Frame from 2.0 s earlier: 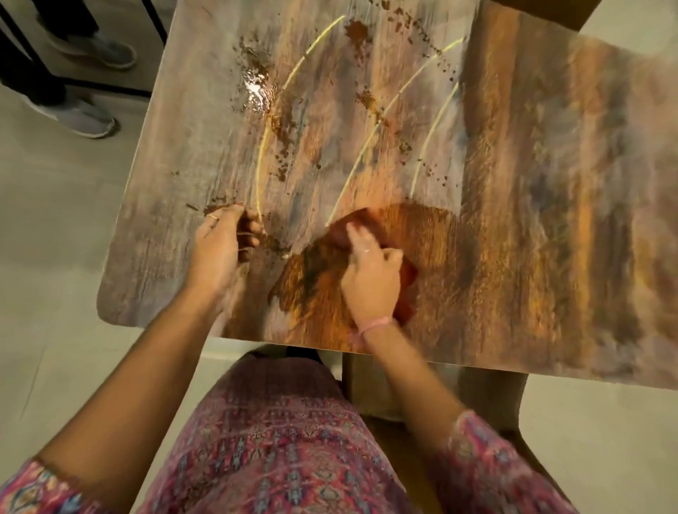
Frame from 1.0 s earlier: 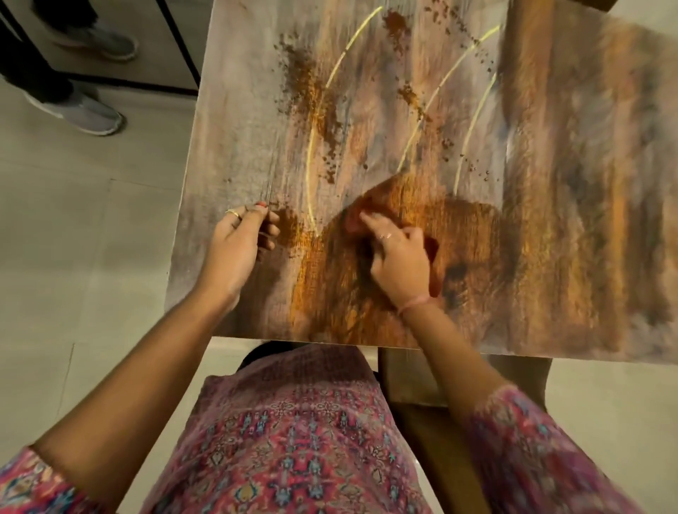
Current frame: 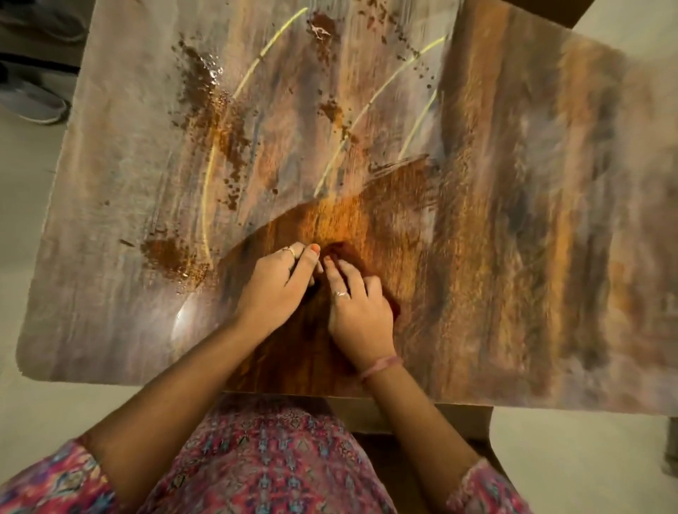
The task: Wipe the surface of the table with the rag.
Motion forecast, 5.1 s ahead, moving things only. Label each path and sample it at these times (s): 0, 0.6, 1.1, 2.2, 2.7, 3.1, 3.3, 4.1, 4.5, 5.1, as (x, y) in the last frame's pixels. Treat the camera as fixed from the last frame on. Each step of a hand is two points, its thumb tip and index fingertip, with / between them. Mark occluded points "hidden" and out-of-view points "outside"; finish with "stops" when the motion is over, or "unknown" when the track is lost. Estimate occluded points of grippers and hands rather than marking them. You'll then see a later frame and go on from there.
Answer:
dark red rag: (358, 284) (412, 294) (367, 200) (354, 188) (284, 268) (313, 203) (252, 268) (387, 139) (339, 156) (391, 137)
left hand: (315, 246)/(319, 271) (338, 226)/(321, 252) (337, 228)/(322, 253) (329, 234)/(314, 266) (286, 291)/(277, 322) (212, 310)/(213, 344) (194, 310)/(195, 347) (250, 230)/(257, 265) (281, 203)/(280, 240) (327, 182)/(321, 220)
right hand: (340, 291)/(330, 262) (401, 299)/(391, 267) (360, 209)/(333, 182) (351, 197)/(324, 175) (268, 292)/(241, 272) (304, 202)/(299, 163) (251, 284)/(221, 254) (371, 123)/(382, 95) (321, 157)/(305, 129) (383, 128)/(372, 95)

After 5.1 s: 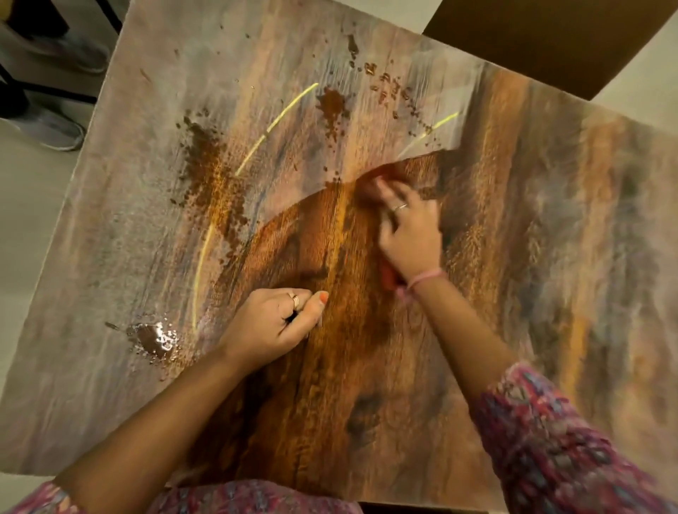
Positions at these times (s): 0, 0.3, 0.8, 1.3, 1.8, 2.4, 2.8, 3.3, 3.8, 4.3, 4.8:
dark red rag: (394, 220) (401, 232) (426, 168) (467, 136) (450, 134) (393, 204) (474, 77) (459, 141) (399, 140) (438, 82) (437, 45)
left hand: (319, 290)/(311, 325) (324, 285)/(321, 318) (330, 281)/(323, 315) (340, 267)/(333, 302) (356, 269)/(342, 302) (373, 263)/(362, 294) (361, 250)/(345, 284) (373, 231)/(354, 263) stops
right hand: (386, 211)/(377, 178) (390, 227)/(387, 192) (415, 158)/(413, 127) (470, 120)/(475, 95) (438, 125)/(438, 92) (373, 200)/(372, 170) (474, 53)/(483, 32) (449, 117)/(455, 93) (381, 137)/(372, 106) (426, 60)/(432, 32) (430, 20)/(430, 12)

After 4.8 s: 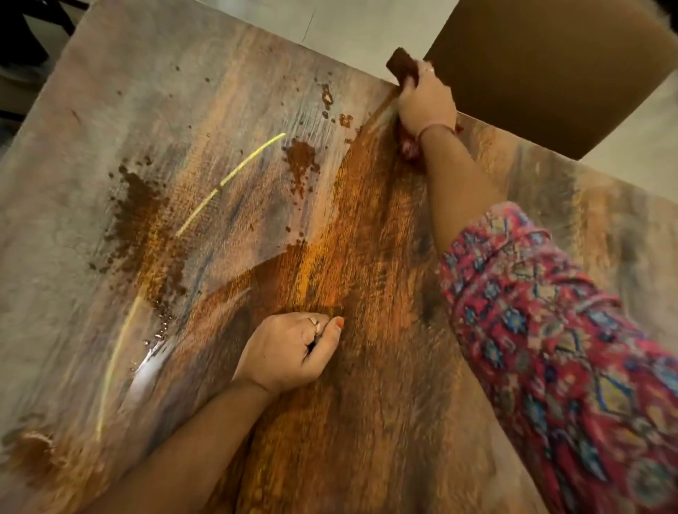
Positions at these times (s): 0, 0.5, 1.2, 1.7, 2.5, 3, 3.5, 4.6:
dark red rag: (421, 102) (377, 186) (355, 212) (362, 176) (443, 197) (343, 217) (387, 120) (273, 309)
left hand: (336, 316)/(312, 350) (335, 313)/(318, 349) (336, 311)/(314, 348) (336, 314)/(313, 349) (335, 311)/(312, 348) (335, 313)/(311, 350) (341, 328)/(318, 354) (97, 337)/(150, 357)
right hand: (413, 77)/(413, 68) (364, 175)/(360, 139) (330, 214)/(319, 177) (341, 166)/(336, 129) (433, 181)/(439, 147) (303, 227)/(292, 197) (366, 94)/(369, 65) (234, 326)/(203, 299)

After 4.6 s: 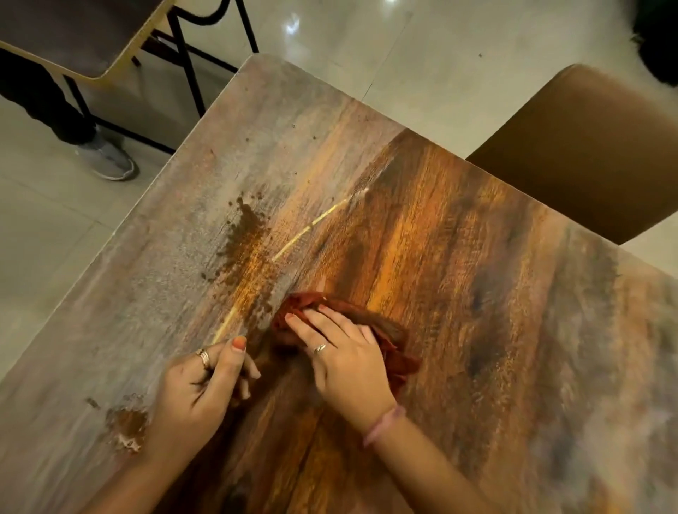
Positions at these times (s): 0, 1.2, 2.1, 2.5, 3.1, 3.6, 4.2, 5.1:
dark red rag: (344, 339) (297, 391) (172, 496) (280, 299) outside outside outside outside
left hand: (235, 340)/(263, 364) (184, 357)/(217, 391) outside/(34, 494) outside outside outside outside outside
right hand: (309, 348)/(287, 320) (244, 422)/(217, 383) (130, 513)/(99, 472) (255, 280)/(264, 244) outside outside outside outside

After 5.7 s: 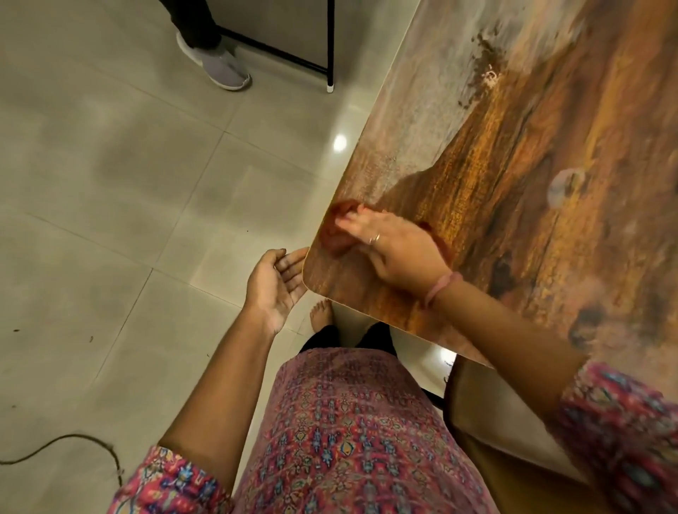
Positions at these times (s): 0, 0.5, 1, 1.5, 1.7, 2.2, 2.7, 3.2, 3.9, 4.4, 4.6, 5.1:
dark red rag: (383, 238) (392, 251) (389, 249) (435, 117) (410, 183) (414, 221) (482, 124) (483, 123) (459, 151) (449, 194) (469, 100) (441, 80)
left hand: (284, 253)/(310, 252) (294, 239)/(314, 245) (307, 218)/(329, 229) (304, 223)/(328, 233) (307, 214)/(330, 224) (334, 168)/(350, 196) (331, 175)/(336, 204) (330, 175)/(340, 206) stops
right hand: (370, 240)/(344, 217) (363, 262)/(346, 239) (338, 254)/(337, 230) (415, 82)/(421, 55) (372, 167)/(376, 136) (377, 212)/(372, 183) (465, 83)/(481, 60) (464, 84)/(481, 60) (435, 137)/(431, 105) (418, 183)/(421, 152) (457, 63)/(468, 42) (430, 42)/(435, 25)

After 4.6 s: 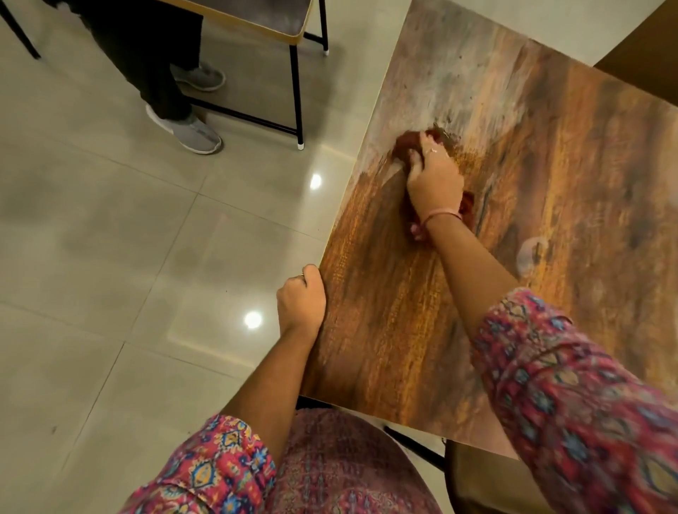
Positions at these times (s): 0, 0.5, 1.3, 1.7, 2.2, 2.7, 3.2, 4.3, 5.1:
dark red rag: (432, 182) (404, 167) (416, 220) (428, 131) (402, 240) (416, 121) (426, 87) (411, 91) (478, 122)
left hand: (304, 266)/(318, 297) (304, 266)/(319, 296) (304, 266)/(317, 296) (300, 270)/(316, 300) (307, 249)/(324, 272) (340, 167)/(353, 188) (344, 170)/(363, 187) (335, 185)/(353, 206) (333, 183)/(345, 204)
right hand: (417, 153)/(426, 132) (390, 137)/(393, 119) (388, 214)/(384, 183) (408, 105)/(415, 80) (361, 243)/(351, 213) (391, 99)/(396, 75) (401, 59)/(408, 37) (385, 64)/(392, 39) (461, 98)/(477, 74)

